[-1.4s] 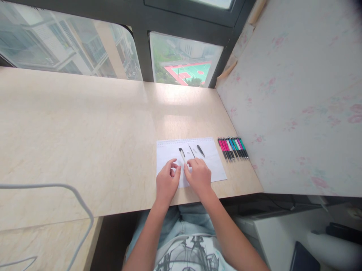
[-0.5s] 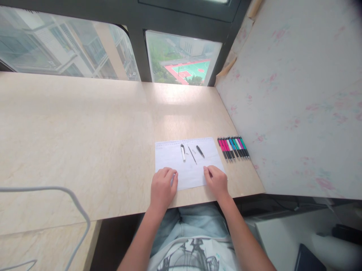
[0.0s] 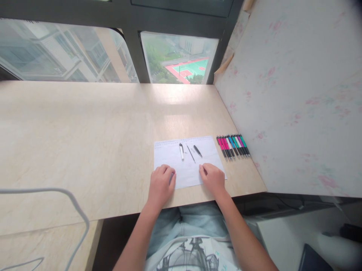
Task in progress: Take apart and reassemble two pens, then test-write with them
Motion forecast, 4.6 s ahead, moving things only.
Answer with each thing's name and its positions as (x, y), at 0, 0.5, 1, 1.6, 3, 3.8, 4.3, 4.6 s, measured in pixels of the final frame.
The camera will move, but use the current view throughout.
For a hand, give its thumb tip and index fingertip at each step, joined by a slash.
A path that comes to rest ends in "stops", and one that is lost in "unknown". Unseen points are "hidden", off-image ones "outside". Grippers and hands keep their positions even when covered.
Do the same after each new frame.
white pen barrel with black clip: (182, 151) (182, 151) (182, 151) (182, 151) (166, 163) (165, 165) (173, 166) (173, 167)
small pen clicker piece: (186, 153) (186, 153) (186, 153) (186, 153) (186, 153) (180, 163) (183, 166) hidden
left hand: (174, 175)/(175, 176) (171, 172)/(173, 172) (171, 172)/(173, 172) (170, 173)/(173, 172) (167, 164)/(170, 162) (166, 166)/(168, 163) (173, 168)/(175, 165) (174, 168)/(175, 165)
right hand: (202, 167)/(204, 175) (200, 165)/(202, 173) (200, 165)/(203, 174) (200, 165)/(202, 173) (187, 165)/(185, 161) (182, 161)/(182, 160) (185, 167)/(183, 167) (184, 169)/(183, 168)

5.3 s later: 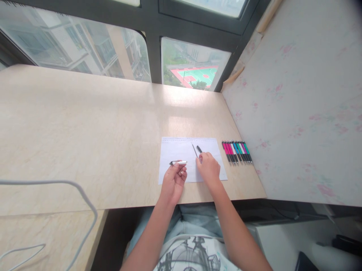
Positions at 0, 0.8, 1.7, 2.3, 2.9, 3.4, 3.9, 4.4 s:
thin ink refill: (195, 151) (195, 148) (194, 152) (194, 160) (202, 165) (203, 165) (196, 166) (198, 167)
left hand: (179, 164)/(180, 162) (179, 164)/(180, 162) (180, 164)/(181, 162) (180, 164)/(181, 162) (179, 164)/(181, 163) (181, 165)/(181, 163) (183, 165)/(183, 163) (187, 167)/(187, 165)
right hand: (198, 159)/(200, 159) (198, 159)/(198, 157) (201, 159)/(200, 158) (202, 164)/(200, 165) (213, 166)/(213, 166) (214, 165)/(213, 164) (206, 168)/(204, 169) (205, 165)/(206, 174)

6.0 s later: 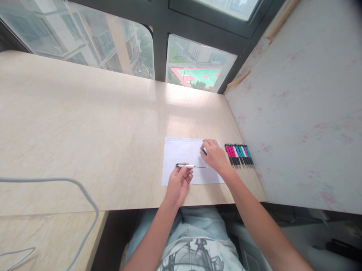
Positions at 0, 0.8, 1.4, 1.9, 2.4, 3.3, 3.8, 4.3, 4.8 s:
small metal pen spring: hidden hidden (193, 137) (209, 157) (214, 169) (212, 171) (206, 170) hidden hidden
right hand: (204, 150)/(202, 149) (200, 138)/(196, 137) (197, 137)/(193, 137) (209, 153)/(209, 152) (216, 170)/(216, 168) (214, 172)/(213, 171) (208, 172)/(207, 171) (206, 170)/(206, 163) (208, 155)/(207, 156)

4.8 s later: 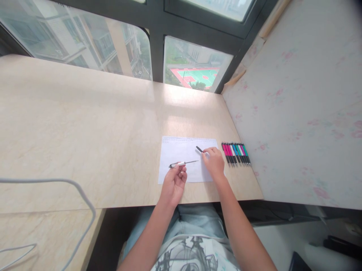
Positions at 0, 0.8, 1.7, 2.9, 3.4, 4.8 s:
white pen barrel with black clip: (178, 164) (181, 165) (187, 168) (187, 168) (188, 169) (185, 167)
black pen grip with tip: (200, 151) (214, 166) (205, 170) (204, 169) (205, 171) (200, 173)
left hand: (178, 166)/(180, 164) (183, 167)/(183, 165) (191, 170)/(190, 167) (191, 170)/(190, 167) (193, 170)/(192, 168) (189, 169)/(189, 169)
right hand: (204, 154)/(203, 155) (221, 169)/(219, 167) (213, 172)/(210, 170) (213, 172)/(212, 174) (213, 170)/(215, 182) (206, 172)/(210, 186)

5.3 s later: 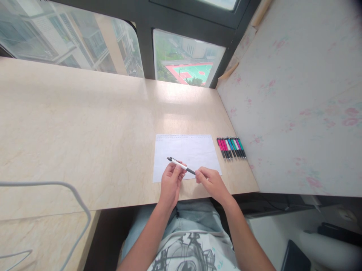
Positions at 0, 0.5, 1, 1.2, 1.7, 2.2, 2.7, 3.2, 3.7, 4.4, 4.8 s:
white pen barrel with black clip: (178, 163) (210, 160) (231, 158) (231, 157) (233, 158) (233, 159) (234, 159) (225, 160) (184, 141) (178, 140) (178, 140)
black pen grip with tip: (192, 172) (200, 172) (211, 167) (212, 166) (214, 166) (214, 166) (214, 167) (213, 165) (171, 141) (168, 140) (168, 141)
left hand: (180, 165)/(181, 164) (190, 171)/(189, 167) (165, 167)/(168, 165) (165, 167)/(168, 166) (165, 166)/(166, 166) (164, 166)/(167, 166) (165, 167)/(167, 166) (163, 166)/(166, 163) (166, 166)/(166, 157) stops
right hand: (197, 172)/(198, 181) (213, 156)/(205, 158) (241, 153)/(232, 165) (240, 151)/(233, 164) (245, 153)/(235, 164) (244, 154)/(235, 165) (245, 155)/(234, 165) (221, 151)/(216, 148) (169, 136)/(169, 141) stops

